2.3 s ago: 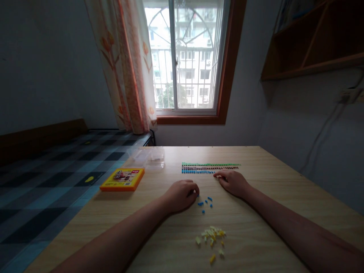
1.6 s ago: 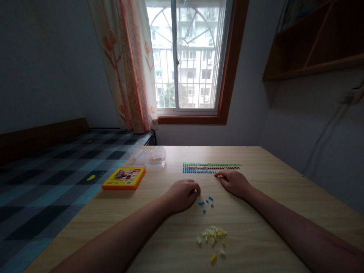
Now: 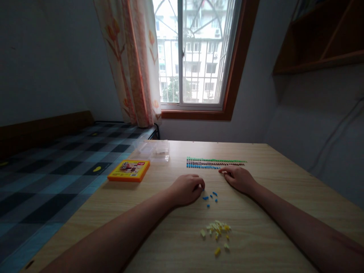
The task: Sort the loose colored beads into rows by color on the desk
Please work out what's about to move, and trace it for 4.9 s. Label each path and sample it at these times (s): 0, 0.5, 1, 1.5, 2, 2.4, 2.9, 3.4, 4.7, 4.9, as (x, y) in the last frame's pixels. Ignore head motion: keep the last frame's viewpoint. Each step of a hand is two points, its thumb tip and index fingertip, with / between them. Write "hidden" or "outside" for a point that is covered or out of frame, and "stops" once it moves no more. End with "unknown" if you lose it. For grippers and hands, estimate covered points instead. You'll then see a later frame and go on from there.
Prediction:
right hand: (225, 174)/(220, 172) (225, 174)/(219, 172) (224, 174)/(219, 172) (224, 176)/(218, 176) (219, 184)/(222, 186) (221, 191)/(225, 190) (220, 190)/(226, 190) (220, 188)/(227, 190) (219, 191)/(226, 190) (218, 191)/(222, 190)

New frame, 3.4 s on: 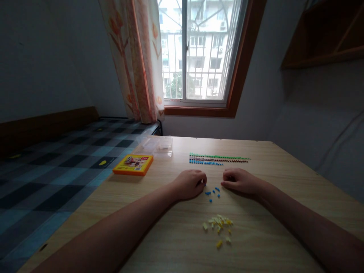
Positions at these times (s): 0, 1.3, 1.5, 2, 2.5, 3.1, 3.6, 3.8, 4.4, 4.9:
small blue bead: (218, 190) (218, 190) (218, 190) (218, 190) (217, 188) (219, 187) (230, 168) (230, 168) (227, 167) (226, 164)
right hand: (222, 184)/(229, 186) (221, 187)/(228, 186) (220, 187)/(224, 186) (219, 191)/(215, 186) (218, 189)/(217, 189) (219, 187)/(218, 187) (233, 167)/(231, 166) (232, 169)/(231, 171) (231, 168)/(227, 167) (228, 167)/(225, 167)

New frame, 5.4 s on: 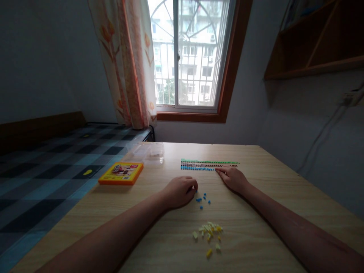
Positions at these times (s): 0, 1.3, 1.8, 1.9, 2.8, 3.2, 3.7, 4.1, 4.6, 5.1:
small blue bead: (205, 194) (205, 194) (205, 194) (207, 193) (216, 178) (216, 177) (217, 170) stops
right hand: (218, 171)/(214, 170) (216, 173)/(211, 171) (208, 195)/(205, 196) (209, 193)/(207, 195) (220, 179)/(216, 180) (220, 179)/(216, 180) (222, 171)/(217, 170) (222, 171)/(216, 168) (222, 171)/(216, 168) (209, 189)/(199, 187)

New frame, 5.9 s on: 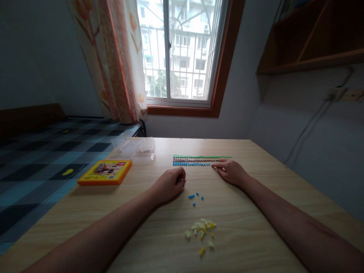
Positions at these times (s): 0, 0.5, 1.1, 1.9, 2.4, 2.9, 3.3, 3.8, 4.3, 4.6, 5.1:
small blue bead: (197, 194) (197, 194) (197, 194) (197, 192) (198, 191) (201, 189) (202, 186) (203, 185) (202, 186) (211, 177) (213, 165)
left hand: (182, 182)/(182, 182) (183, 182)/(183, 182) (187, 189)/(183, 188) (190, 197)/(191, 196) (187, 193)/(190, 194) (186, 187)/(191, 187) (185, 188)/(188, 189) stops
right hand: (217, 167)/(212, 166) (215, 166)/(211, 165) (209, 174)/(204, 175) (200, 192)/(196, 193) (201, 191)/(197, 192) (204, 190)/(201, 192) (208, 185)/(206, 187) (206, 186)/(203, 188) (206, 188)/(203, 190) (214, 177)/(212, 179) (216, 166)/(212, 166)

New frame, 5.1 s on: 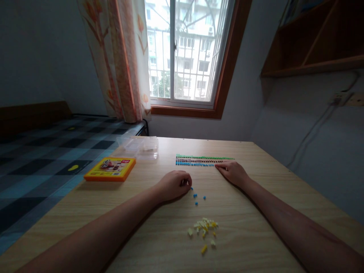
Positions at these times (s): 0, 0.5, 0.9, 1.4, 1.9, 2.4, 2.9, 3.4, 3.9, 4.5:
small blue bead: (204, 198) (204, 198) (204, 198) (204, 198) (205, 197) (219, 172) (219, 170) (219, 170) (217, 166) (216, 165)
right hand: (218, 167)/(214, 166) (217, 166)/(214, 166) (218, 165)/(214, 163) (206, 194)/(204, 195) (207, 199)/(204, 200) (222, 172)/(219, 174) (223, 171)/(220, 173) (222, 171)/(218, 172) (219, 167)/(215, 166) (206, 187)/(203, 189)

